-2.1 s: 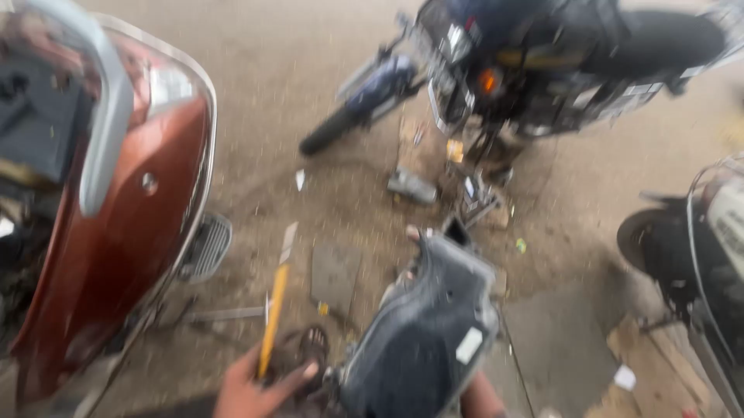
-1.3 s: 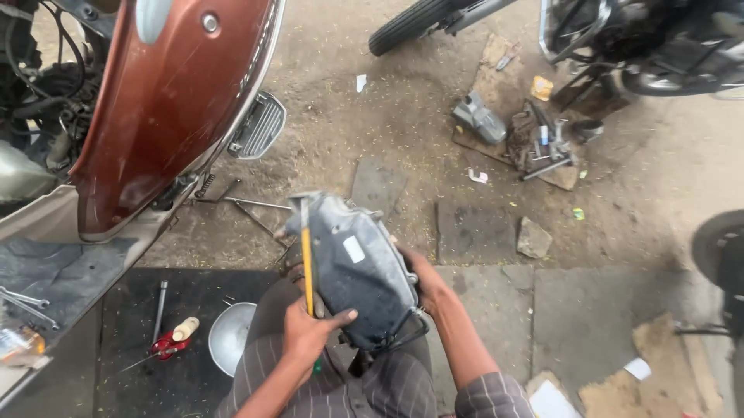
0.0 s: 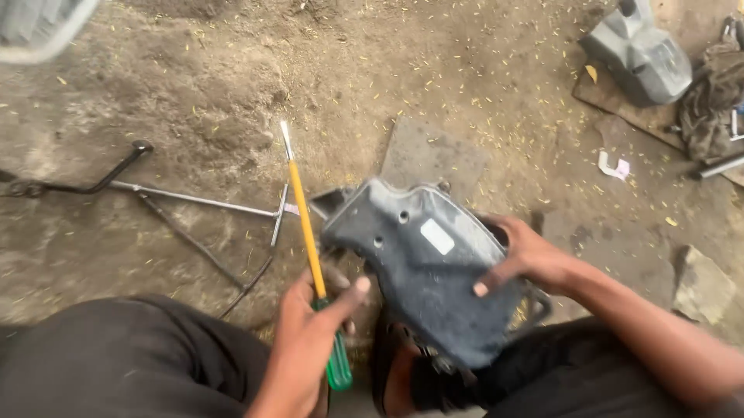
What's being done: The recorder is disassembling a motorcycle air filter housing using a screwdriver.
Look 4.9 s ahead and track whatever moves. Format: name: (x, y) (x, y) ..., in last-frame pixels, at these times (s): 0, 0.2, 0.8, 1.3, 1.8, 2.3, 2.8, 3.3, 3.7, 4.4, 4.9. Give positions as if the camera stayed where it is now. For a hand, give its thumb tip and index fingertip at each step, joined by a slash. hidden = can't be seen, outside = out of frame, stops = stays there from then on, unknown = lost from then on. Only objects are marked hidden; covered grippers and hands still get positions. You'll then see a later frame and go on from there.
black plastic air filter housing: (428, 269) (420, 271) (380, 183) (390, 175) (390, 175) (390, 175) (390, 175) (390, 175) (392, 176) (401, 165) (397, 162)
yellow screwdriver with green handle: (312, 253) (301, 254) (295, 209) (397, 209) (365, 258) (380, 236) (399, 254) (389, 272) (350, 253) (318, 214) (334, 204)
left hand: (361, 280)/(341, 284) (354, 283)/(340, 286) (343, 236)/(330, 217) (396, 259)/(385, 197) (384, 274)/(380, 244) (336, 256)/(329, 236) (335, 272)/(334, 251) (364, 304)/(370, 284) (335, 310)/(330, 290) (283, 259)/(280, 235) (312, 252)/(308, 230)
right hand: (484, 286)/(467, 221) (471, 282)/(468, 210) (426, 226)/(412, 161) (428, 179)/(415, 158) (503, 166)/(488, 150) (440, 247)/(422, 222) (434, 258)/(414, 238) (398, 283)/(384, 274) (386, 218)/(388, 146) (377, 181)/(383, 121) (376, 177)/(382, 122)

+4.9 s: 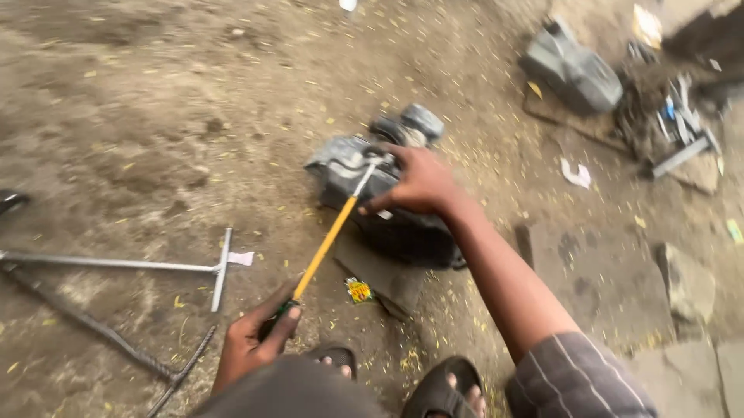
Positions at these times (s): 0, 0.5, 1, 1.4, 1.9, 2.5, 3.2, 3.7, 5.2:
left hand: (298, 317)/(291, 288) (295, 313)/(291, 282) (293, 316)/(294, 281) (279, 315)/(284, 279) (274, 310)/(283, 279) (284, 309)/(288, 273) (279, 313)/(285, 283) (274, 309)/(277, 289) (283, 307)/(285, 311)

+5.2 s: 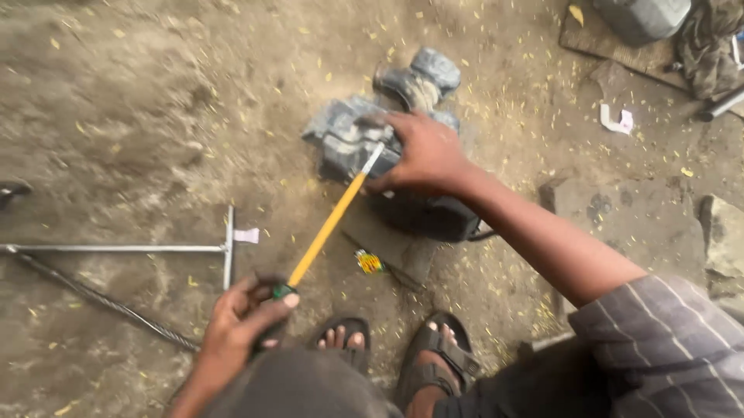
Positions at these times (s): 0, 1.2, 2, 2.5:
black plastic air filter housing: (395, 160) (388, 151) (375, 124) (370, 120)
yellow screwdriver with green handle: (319, 244) (310, 223) hidden hidden
left hand: (287, 291)/(291, 290) (282, 286)/(274, 257) unknown
right hand: (371, 192)/(365, 119) (376, 188)/(358, 119) (379, 170)/(355, 119) (374, 161)/(353, 107)

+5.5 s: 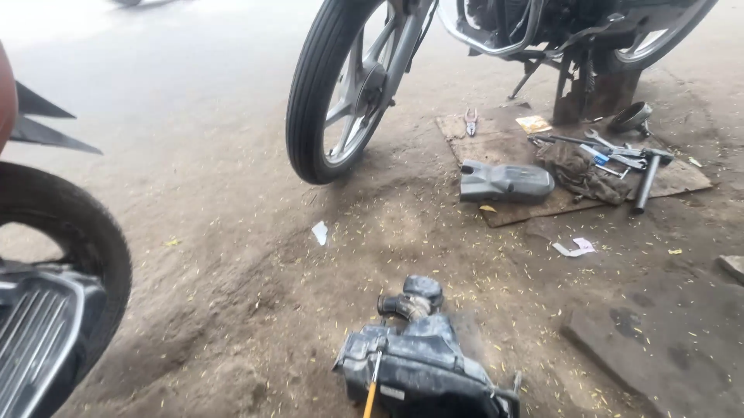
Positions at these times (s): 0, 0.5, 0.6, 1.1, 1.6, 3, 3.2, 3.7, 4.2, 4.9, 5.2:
black plastic air filter housing: (421, 366) (421, 366) (421, 366) (421, 366) (423, 353) (430, 353) (430, 355) (432, 352) (434, 348) (444, 344) (444, 344)

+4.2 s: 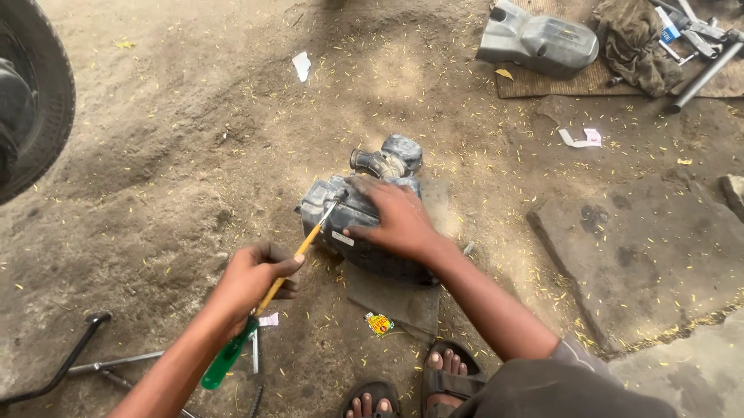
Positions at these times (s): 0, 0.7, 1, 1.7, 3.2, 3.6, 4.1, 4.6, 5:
yellow screwdriver with green handle: (277, 286) (286, 290) (283, 290) (280, 297) (273, 291) (283, 287) (274, 283) (290, 329) (293, 369)
left hand: (298, 258)/(292, 265) (305, 255)/(300, 257) (312, 256)/(302, 263) (311, 262)/(301, 267) (299, 259)/(297, 259) (298, 252)/(306, 258) (288, 252)/(300, 258) (284, 320)/(299, 312) (296, 375)/(312, 358)
right hand: (349, 234)/(350, 179) (318, 228)/(308, 226) (322, 224)/(315, 228) (321, 231)/(311, 235) (309, 243)/(306, 247) (314, 243)/(302, 236) (321, 233)/(305, 229) (354, 211)/(335, 191) (343, 226)/(321, 222)

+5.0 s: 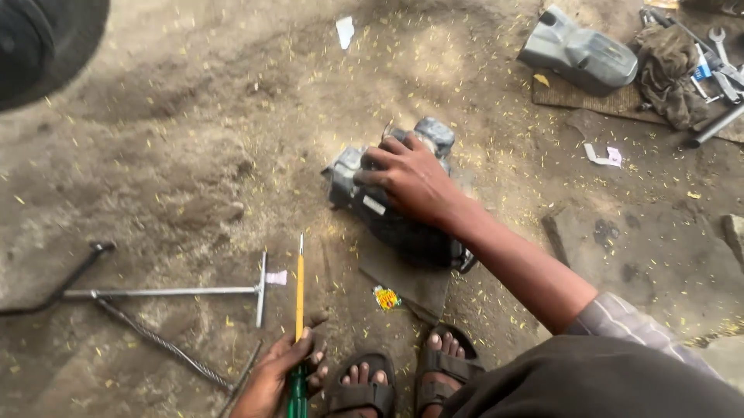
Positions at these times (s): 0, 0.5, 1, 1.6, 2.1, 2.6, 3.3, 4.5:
yellow screwdriver with green handle: (299, 327) (305, 342) (325, 342) (390, 283) (373, 289) (376, 287) (363, 283) (346, 292)
left hand: (303, 333)/(318, 320) (317, 346)/(324, 334) (334, 368)/(324, 330) (367, 336)/(368, 300) (351, 343)/(350, 305) (356, 342)/(355, 302) (329, 331)/(331, 289) (299, 353)/(308, 313)
right hand: (381, 191)/(360, 182) (397, 291)/(396, 278) (400, 291)/(403, 275) (429, 238)/(416, 181) (420, 243)/(411, 186) (421, 244)/(415, 185) (417, 244)/(413, 188) (411, 179)/(394, 162)

